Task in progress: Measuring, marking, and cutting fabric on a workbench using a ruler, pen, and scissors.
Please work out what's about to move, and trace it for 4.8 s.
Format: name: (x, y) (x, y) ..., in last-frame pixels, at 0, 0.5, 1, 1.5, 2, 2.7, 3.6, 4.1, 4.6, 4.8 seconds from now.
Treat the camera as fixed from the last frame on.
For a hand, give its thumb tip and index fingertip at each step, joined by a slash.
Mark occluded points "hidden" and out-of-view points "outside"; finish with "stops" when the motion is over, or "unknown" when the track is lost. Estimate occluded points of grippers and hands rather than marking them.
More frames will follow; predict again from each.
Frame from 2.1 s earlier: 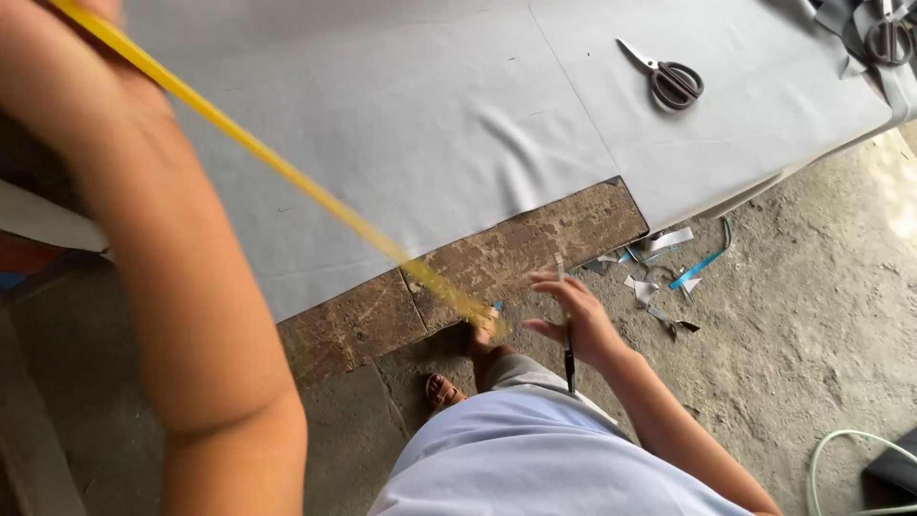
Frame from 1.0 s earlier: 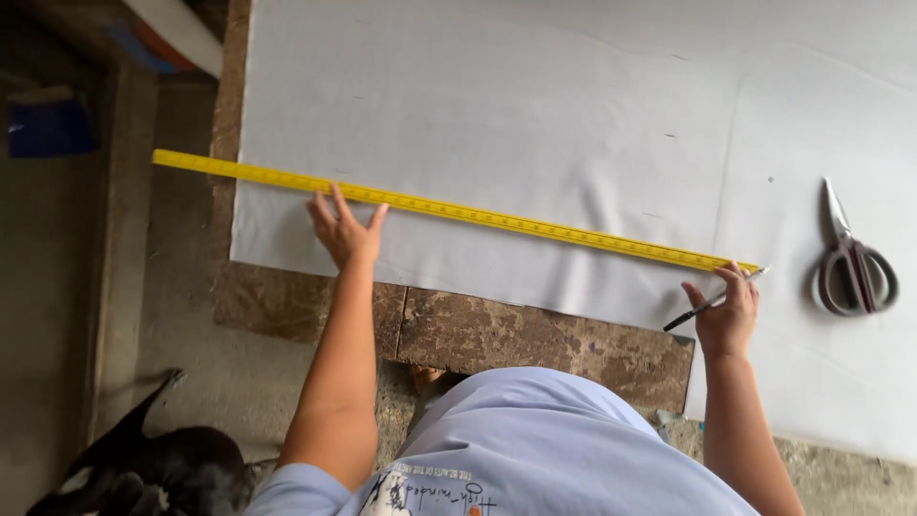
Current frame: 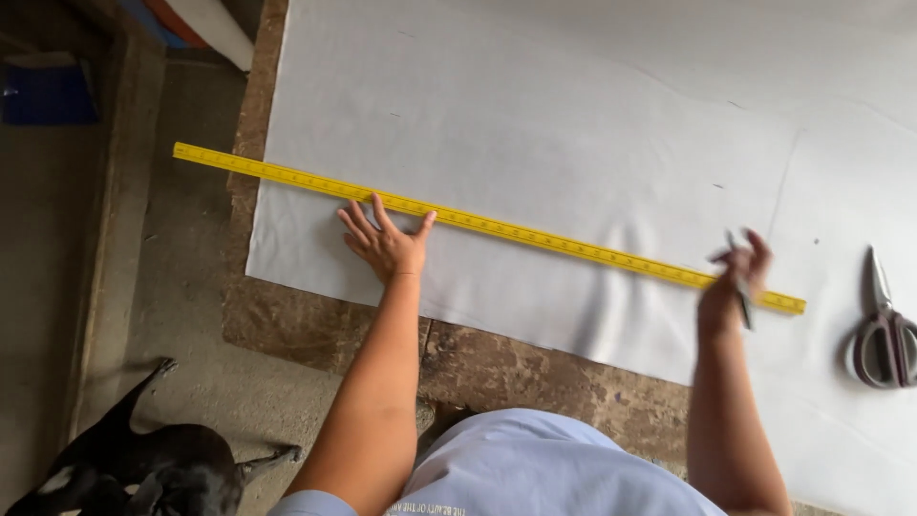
long yellow ruler: (487, 225) (512, 228) (476, 217) (480, 229) (507, 174) (478, 141) (511, 139) (481, 136) (519, 101) (522, 71)
black and clear pen: (739, 282) (372, 159) (734, 275) (770, 317) (785, 269) (793, 229) (439, 91) (838, 212) (787, 181) (795, 143)
left hand: (433, 217)/(374, 195) (430, 228)/(381, 195) (438, 215)/(385, 194) (437, 221)/(380, 204) (448, 159)/(378, 139) (450, 142)/(391, 116) (449, 145)/(396, 113) (451, 139)/(392, 120) (455, 86)/(398, 70) (454, 56)/(398, 40)
right hand: (735, 249)/(742, 233) (352, 161)/(357, 170) (705, 264)/(693, 266) (736, 308)/(761, 295) (748, 268)/(774, 252) (764, 227)/(790, 210) (428, 106)/(430, 104) (818, 203)/(813, 203) (766, 181)/(782, 168) (770, 143)/(790, 128)

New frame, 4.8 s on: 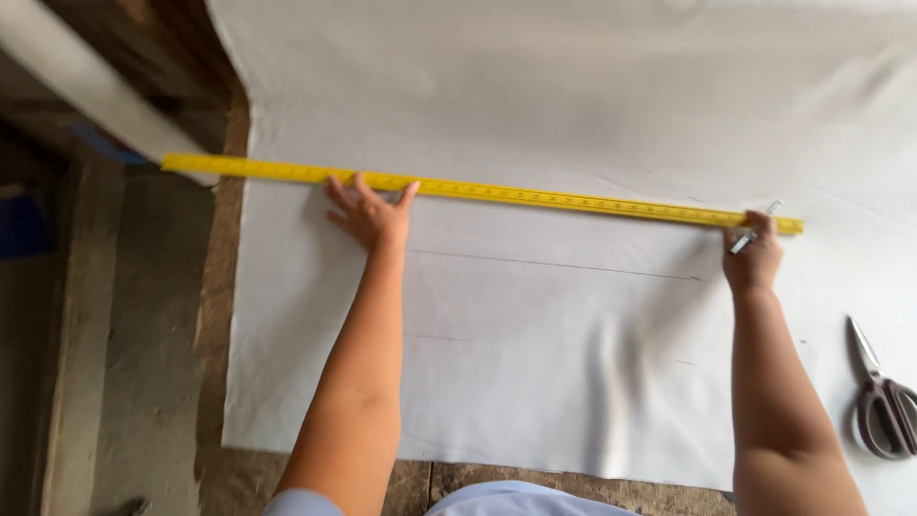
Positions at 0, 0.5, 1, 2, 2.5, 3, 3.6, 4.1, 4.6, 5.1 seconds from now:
long yellow ruler: (484, 192) (471, 186) (512, 192) (502, 315) (708, 371) outside outside stops
black and clear pen: (755, 229) (736, 200) (374, 159) (626, 315) (768, 428) outside outside stops
dark-handled scissors: (880, 391) (880, 391) (880, 391) (880, 391) (880, 391) (880, 391) (891, 392) outside outside outside
left hand: (416, 185)/(359, 177) (421, 188)/(351, 175) (401, 196)/(351, 178) (419, 304)/(354, 290) (616, 493)/(621, 456) (727, 497)/(740, 470) (721, 478)/(724, 459) (719, 471)/(714, 462) (708, 465)/(707, 464) (733, 478)/(732, 482)
right hand: (731, 227)/(746, 213) (725, 174)/(724, 164) (359, 151)/(364, 167) (614, 335)/(624, 316) (749, 433)/(785, 435) outside (861, 426)/(890, 397) outside outside outside

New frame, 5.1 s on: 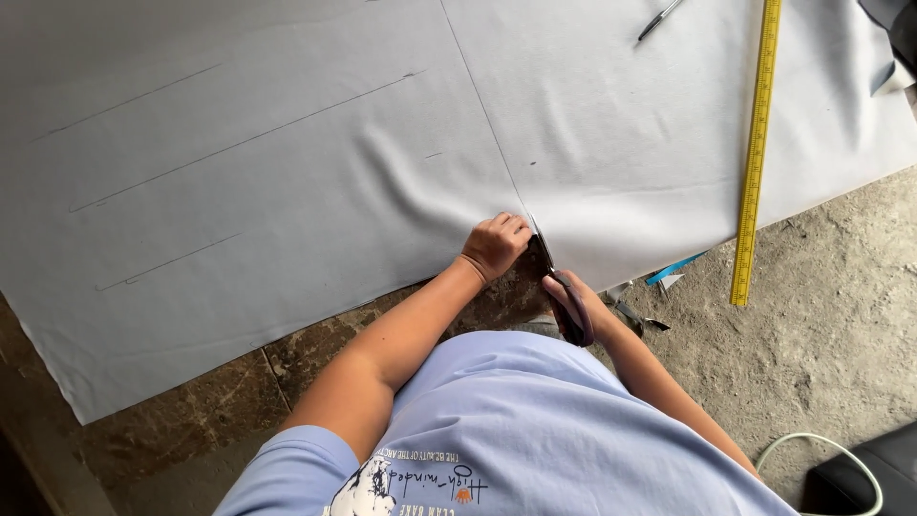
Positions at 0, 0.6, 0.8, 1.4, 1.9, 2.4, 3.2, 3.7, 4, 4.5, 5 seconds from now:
dark-handled scissors: (556, 281) (545, 244) (542, 226) (508, 145) (463, 49) (465, 23) (526, 102) (487, 128) (460, 142) (390, 175) (324, 204)
left hand: (523, 234)/(521, 237) (525, 231)/(523, 235) (526, 232)/(521, 238) (524, 239)/(520, 241) (524, 235)/(520, 241) (521, 210)/(506, 222) (503, 170)/(507, 176) (504, 181)/(507, 183) (510, 190)/(512, 192) (518, 196)/(521, 198) (521, 214)/(529, 222)
right hand: (544, 276)/(545, 287) (531, 238)/(535, 245) (522, 219)/(528, 226) (485, 136)/(501, 152) (424, 31)/(454, 58) (448, 14)/(474, 50) (529, 128)/(529, 124) (488, 151)/(488, 141) (462, 165)/(462, 156) (396, 201)/(404, 183) (326, 229)/(336, 207)

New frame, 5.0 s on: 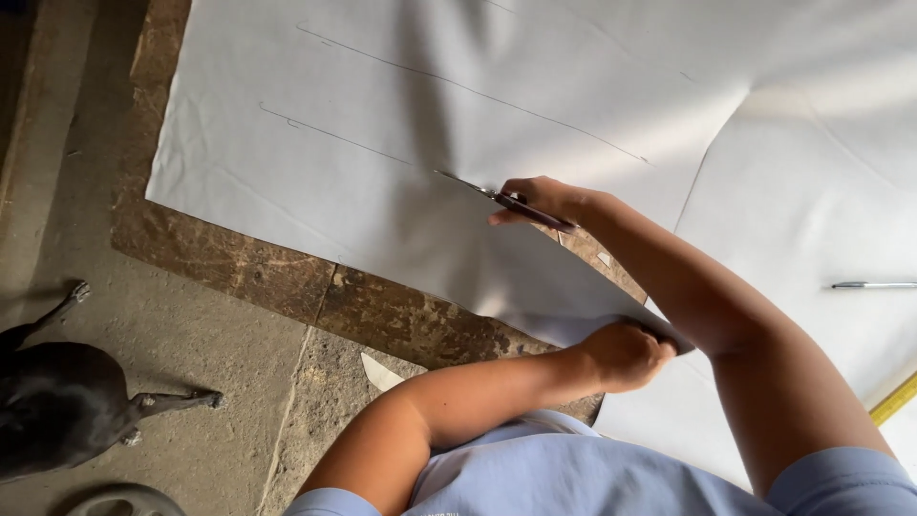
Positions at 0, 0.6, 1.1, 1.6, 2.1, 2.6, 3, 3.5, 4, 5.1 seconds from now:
dark-handled scissors: (509, 202) (439, 163) (346, 119) (237, 83) (70, 10) (460, 161) (731, 340) (790, 376) outside outside
gray fabric strip with black reverse: (394, 222) (393, 218) (393, 218) (393, 218) (393, 218) (393, 218) (393, 218) (384, 199) (496, 242) (633, 337)
left hand: (657, 356)/(652, 364) (438, 287)/(456, 262) (439, 288)/(457, 264) (439, 290)/(455, 264) (433, 296)/(453, 267) (440, 283)/(454, 259) (574, 271)/(587, 236) (579, 264)/(584, 238) (749, 284)/(722, 264) (834, 364)/(831, 332)
right hand: (490, 222)/(503, 206) (450, 199)/(465, 186) (392, 175)/(412, 162) (305, 144)/(333, 134) (131, 78)/(185, 82) (455, 186)/(466, 167) (696, 339)/(730, 334) (666, 352)/(681, 339) (780, 309)/(771, 287) (834, 374)/(848, 395)

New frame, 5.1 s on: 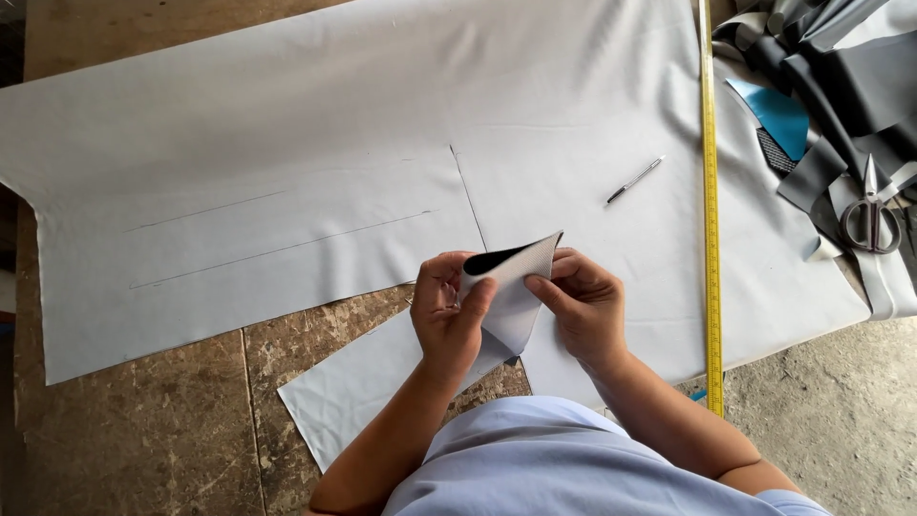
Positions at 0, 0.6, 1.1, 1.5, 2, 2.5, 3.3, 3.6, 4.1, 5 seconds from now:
dark-handled scissors: (609, 299) (609, 299) (609, 299) (609, 299) (609, 299) (580, 295) (547, 306) (532, 254) (613, 138) (443, 372)
gray fabric strip with black reverse: (484, 344) (490, 346) (489, 348) (489, 349) (456, 358) (473, 350) (466, 361) (485, 346) (469, 274) (344, 290)
left hand: (487, 283)/(470, 267) (476, 269)/(461, 264) (454, 266)/(454, 249) (446, 258)/(449, 241) (455, 241)/(460, 238) (512, 255)/(514, 254) (500, 273)/(504, 276) (512, 251)/(514, 235) (458, 256)/(445, 240) (421, 343)/(406, 322)
right hand: (527, 282)/(547, 288) (532, 277)/(552, 268) (526, 278)/(550, 260) (524, 281)/(544, 262) (541, 309)/(543, 287) (572, 321)/(583, 291) (547, 324)/(550, 281) (529, 282)/(529, 246) (575, 66)/(573, 23) (479, 373)/(461, 354)

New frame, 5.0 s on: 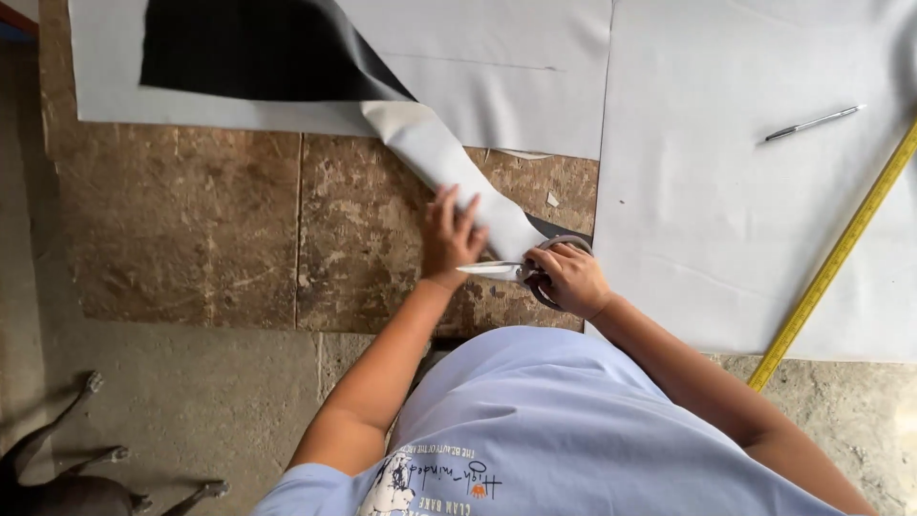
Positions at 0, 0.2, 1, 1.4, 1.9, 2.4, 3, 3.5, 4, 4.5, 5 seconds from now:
dark-handled scissors: (530, 271) (528, 290) (624, 309) (596, 305) (584, 295) (574, 290) (555, 274) (546, 260) (529, 246) (516, 233) (507, 219)
gray fabric strip with black reverse: (408, 129) (415, 137) (422, 139) (420, 132) (417, 131) (419, 132) (419, 131) (427, 126) (433, 121) stops
left hand: (486, 222)/(479, 194) (512, 245)/(501, 201) (504, 247)/(499, 211) (521, 276)/(507, 209) (522, 280)/(509, 209) (520, 279)/(507, 209) (513, 281)/(500, 206) (518, 282)/(490, 204) stops
right hand: (535, 274)/(528, 249) (530, 289)/(523, 271) (582, 336)/(586, 324) (556, 332)/(560, 331) (549, 322)/(558, 320) (545, 317)/(557, 317) (529, 296)/(546, 296) (519, 283)/(539, 280) (510, 269)/(530, 269) (503, 258)/(525, 257) (494, 246)/(518, 243)

